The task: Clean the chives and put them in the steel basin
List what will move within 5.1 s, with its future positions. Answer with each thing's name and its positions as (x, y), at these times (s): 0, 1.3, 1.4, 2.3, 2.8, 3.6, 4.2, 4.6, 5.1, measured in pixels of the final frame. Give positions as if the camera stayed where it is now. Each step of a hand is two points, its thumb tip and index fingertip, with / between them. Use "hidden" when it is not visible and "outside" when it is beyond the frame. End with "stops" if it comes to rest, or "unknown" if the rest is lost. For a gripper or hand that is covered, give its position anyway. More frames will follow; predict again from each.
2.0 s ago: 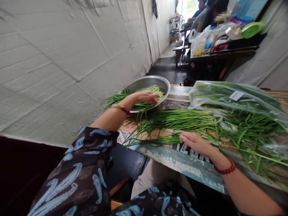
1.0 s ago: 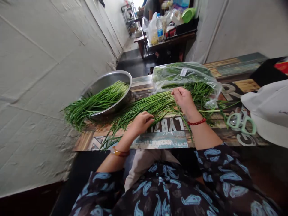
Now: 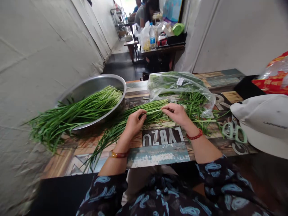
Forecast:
small bunch of green chives: (148, 113) (153, 120) (153, 120) (152, 118) (153, 118) (141, 114) (145, 118) (149, 120) (150, 121)
left hand: (145, 116)/(147, 115) (152, 120)/(152, 123) (152, 120)/(153, 123) (151, 119)/(151, 121) (152, 119)/(152, 122) (141, 113)/(142, 115) (149, 117)/(151, 119) (154, 122)/(153, 126) (154, 121)/(153, 128)
right hand: (162, 111)/(160, 112) (155, 119)/(156, 119) (155, 118)/(156, 120) (159, 115)/(158, 115) (156, 115)/(158, 118) (161, 112)/(161, 115) (158, 119)/(158, 121) (157, 114)/(159, 119) (154, 119)/(156, 122)

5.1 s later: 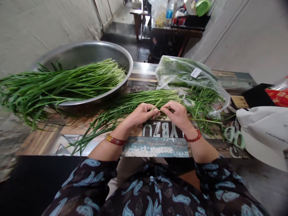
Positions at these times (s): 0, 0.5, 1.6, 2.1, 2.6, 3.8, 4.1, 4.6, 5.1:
small bunch of green chives: (155, 110) (148, 103) (154, 108) (149, 105) (150, 106) (150, 106) (151, 106) stops
left hand: (161, 111)/(156, 118) (156, 104)/(152, 108) (157, 110)/(157, 112) (156, 108)/(155, 111) (157, 108)/(154, 112) (156, 110)/(154, 113) stops
right hand: (160, 109)/(161, 112) (173, 100)/(175, 106) (167, 106)/(165, 107) (166, 104)/(164, 103) (160, 111)/(160, 109) (175, 99)/(173, 106) (167, 103)/(167, 107) (182, 94)/(179, 103) (163, 106)/(164, 109)

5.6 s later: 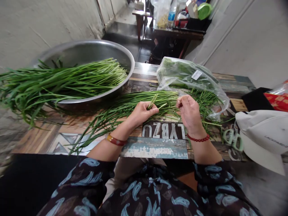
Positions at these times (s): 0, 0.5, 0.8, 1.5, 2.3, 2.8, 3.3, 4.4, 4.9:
left hand: (159, 110)/(156, 114) (159, 111)/(157, 114) (159, 111)/(157, 115) (157, 104)/(155, 109) (159, 105)/(157, 107) (160, 113)/(158, 116) (160, 110)/(157, 113) (162, 110)/(156, 116) (160, 107)/(156, 114)
right hand: (184, 96)/(180, 105) (168, 106)/(167, 107) (169, 105)/(166, 108) (180, 100)/(178, 100) (168, 110)/(168, 110) (164, 111)/(164, 112) (187, 99)/(184, 103) (163, 108)/(164, 110) (183, 97)/(178, 104)

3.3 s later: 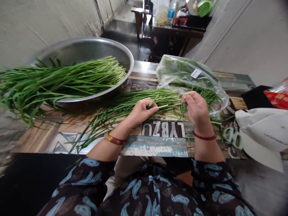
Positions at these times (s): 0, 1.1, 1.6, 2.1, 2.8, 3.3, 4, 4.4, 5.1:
small bunch of green chives: (151, 105) (152, 105) (151, 104) (153, 105) (153, 105) (151, 107) (141, 98) (149, 102) (151, 106)
left hand: (159, 108)/(156, 112) (162, 108)/(155, 114) (160, 106)/(155, 113) (163, 108)/(156, 114) (162, 108)/(156, 114) (163, 106)/(159, 113) (154, 97)/(149, 101) (160, 103)/(157, 108) (159, 109)/(153, 114)
right hand: (187, 97)/(184, 101) (162, 107)/(163, 109) (182, 95)/(178, 103) (164, 103)/(165, 107) (163, 106)/(163, 110) (165, 103)/(166, 105) (163, 116)/(159, 118) (167, 109)/(167, 110) (193, 92)/(187, 98)

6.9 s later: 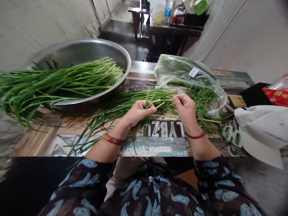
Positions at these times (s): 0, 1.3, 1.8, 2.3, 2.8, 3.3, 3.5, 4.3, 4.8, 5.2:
small bunch of green chives: (147, 107) (146, 105) (139, 103) (146, 106) (148, 106) (147, 105) (146, 105) (142, 103) (142, 104) (148, 108)
left hand: (159, 110)/(154, 112) (156, 103)/(152, 107) (151, 97)/(151, 100) (158, 108)/(156, 110) (156, 108)/(154, 112) (155, 106)/(154, 109) (156, 106)/(156, 107) (151, 97)/(151, 102) (155, 100)/(156, 101) (162, 110)/(158, 115)
right hand: (172, 98)/(172, 101) (185, 92)/(180, 95) (172, 99)/(171, 100) (170, 101)/(169, 101) (160, 107)/(161, 106) (169, 101)/(169, 103) (165, 103)/(164, 107) (178, 99)/(176, 99) (176, 98)/(174, 99) (167, 103)/(165, 103)

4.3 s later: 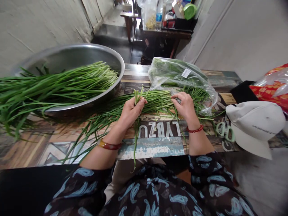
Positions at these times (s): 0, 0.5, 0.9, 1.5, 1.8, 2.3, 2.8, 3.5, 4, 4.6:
small bunch of green chives: (137, 105) (137, 107) (144, 110) (144, 110) (144, 111) (145, 111) (144, 110) (143, 111) (142, 110) (138, 109)
left hand: (146, 99)/(146, 104) (150, 102)/(151, 102) (157, 112)/(153, 116) (157, 111)/(150, 117) (157, 113)/(151, 117) (157, 113)/(151, 117) (158, 113)/(150, 117) (157, 111)/(149, 117) (155, 113)/(149, 116) (151, 105)/(152, 109)
right hand: (172, 99)/(171, 99) (170, 99)/(168, 100) (162, 104)/(160, 104) (161, 104)/(159, 104) (159, 104)/(157, 104) (157, 108)/(157, 102) (158, 108)/(158, 100) (161, 105)/(161, 108) (162, 112)/(161, 110) (159, 106)/(156, 108)

